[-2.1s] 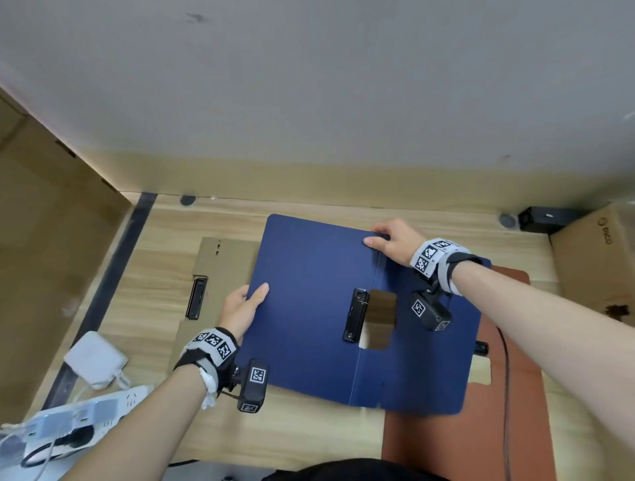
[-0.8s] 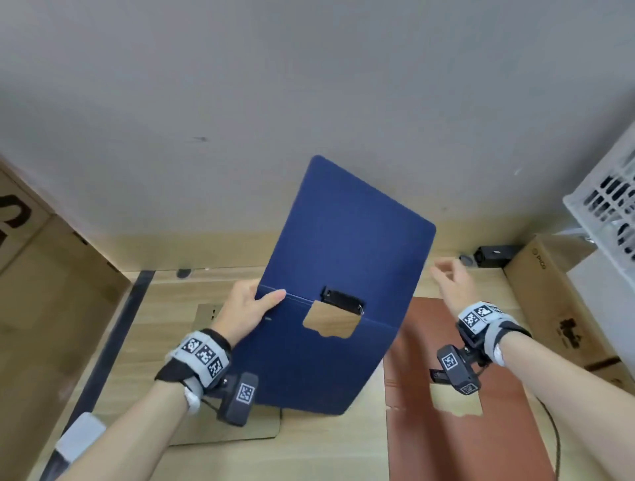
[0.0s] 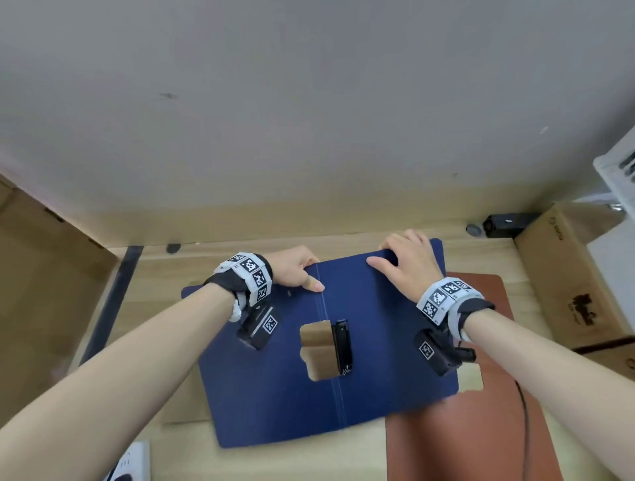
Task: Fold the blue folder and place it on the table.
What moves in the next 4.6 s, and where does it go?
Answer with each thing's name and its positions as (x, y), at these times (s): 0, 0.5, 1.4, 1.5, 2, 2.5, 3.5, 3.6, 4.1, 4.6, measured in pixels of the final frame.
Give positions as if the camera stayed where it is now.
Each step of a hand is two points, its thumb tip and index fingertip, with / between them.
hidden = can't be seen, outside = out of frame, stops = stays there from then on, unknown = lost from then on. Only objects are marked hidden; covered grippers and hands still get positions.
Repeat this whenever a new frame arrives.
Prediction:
blue folder: (327, 342) (326, 347) (324, 355) (323, 354) (347, 357) (383, 350) (302, 340) (283, 341) (234, 343) (234, 345)
left hand: (320, 288)/(318, 287) (295, 297)/(298, 273) (240, 359)/(234, 363) (232, 359)/(230, 360) (299, 319)/(307, 318) (362, 327)/(368, 332) (253, 339)/(253, 335) (230, 341)/(230, 335) (181, 353)/(180, 343) (182, 359)/(176, 345)
right hand: (371, 255)/(383, 257) (364, 276)/(367, 276) (367, 356)/(359, 329) (365, 355)/(357, 329) (372, 316)/(368, 325) (421, 323)/(416, 326) (338, 331)/(348, 320) (319, 333)/(329, 322) (267, 336)/(276, 327) (270, 338)/(283, 315)

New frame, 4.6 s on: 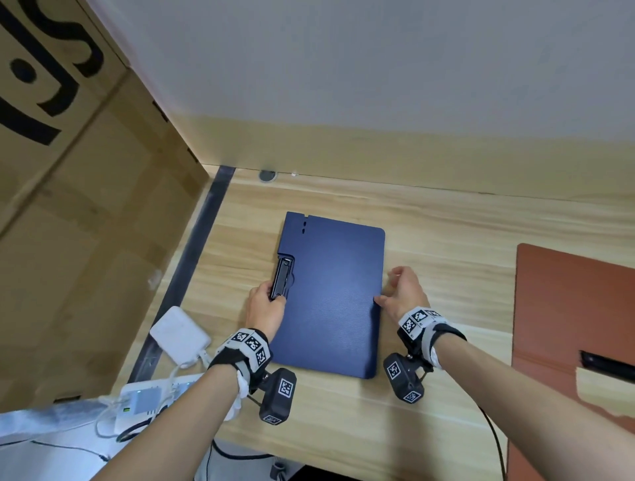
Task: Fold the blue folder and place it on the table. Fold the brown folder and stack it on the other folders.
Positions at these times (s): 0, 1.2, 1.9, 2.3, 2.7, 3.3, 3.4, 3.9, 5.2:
brown folder: (577, 362) (575, 389) (528, 341) (506, 329) (489, 319) (518, 319) (533, 322) (495, 319) (340, 295)
left hand: (279, 298)/(271, 282) (491, 369)/(496, 364) (442, 349)/(426, 326) (429, 331)/(400, 316) (415, 310)/(418, 304) (500, 267)/(485, 297) (540, 273)/(532, 304) (472, 324)/(471, 320) (282, 309)/(278, 305)
right hand: (374, 297)/(391, 274) (604, 372)/(607, 355) (554, 327)/(574, 329) (537, 319)/(552, 319) (523, 319)/(526, 315) (546, 263)/(530, 273) (580, 259)/(557, 275) (602, 324)/(584, 329) (384, 301)/(395, 301)

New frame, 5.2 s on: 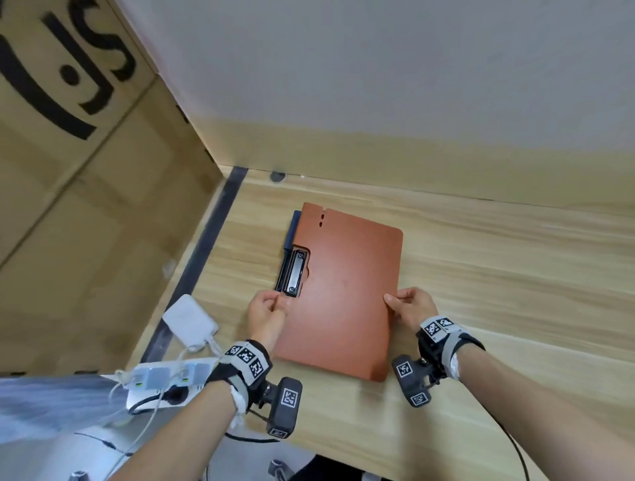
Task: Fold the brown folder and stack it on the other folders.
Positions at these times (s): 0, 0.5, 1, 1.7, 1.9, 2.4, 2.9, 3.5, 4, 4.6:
blue folder: (292, 230) (292, 230) (300, 234) (491, 170) (501, 203) (513, 231) hidden hidden hidden (509, 197)
brown folder: (342, 293) (329, 292) (345, 298) (486, 249) (501, 270) (525, 294) (550, 290) (568, 285) (548, 272) (508, 252)
folder stack with khaki cover: hidden hidden hidden (504, 168) (511, 197) (530, 220) (546, 227) (579, 223) (560, 209) (515, 191)
left hand: (286, 299)/(283, 296) (300, 285)/(277, 270) (327, 275)/(313, 280) (451, 245)/(430, 222) (465, 275)/(446, 243) (478, 275)/(451, 237) (505, 216)/(437, 200) (556, 227)/(523, 201) (550, 237)/(513, 200) (457, 260)/(445, 219)
right hand: (384, 298)/(395, 298) (366, 296)/(386, 288) (378, 297)/(388, 298) (543, 261)/(559, 253) (561, 275)/(578, 268) (589, 269)/(613, 245) outside/(621, 228) outside (584, 269)/(592, 250) (562, 260)/(578, 231)

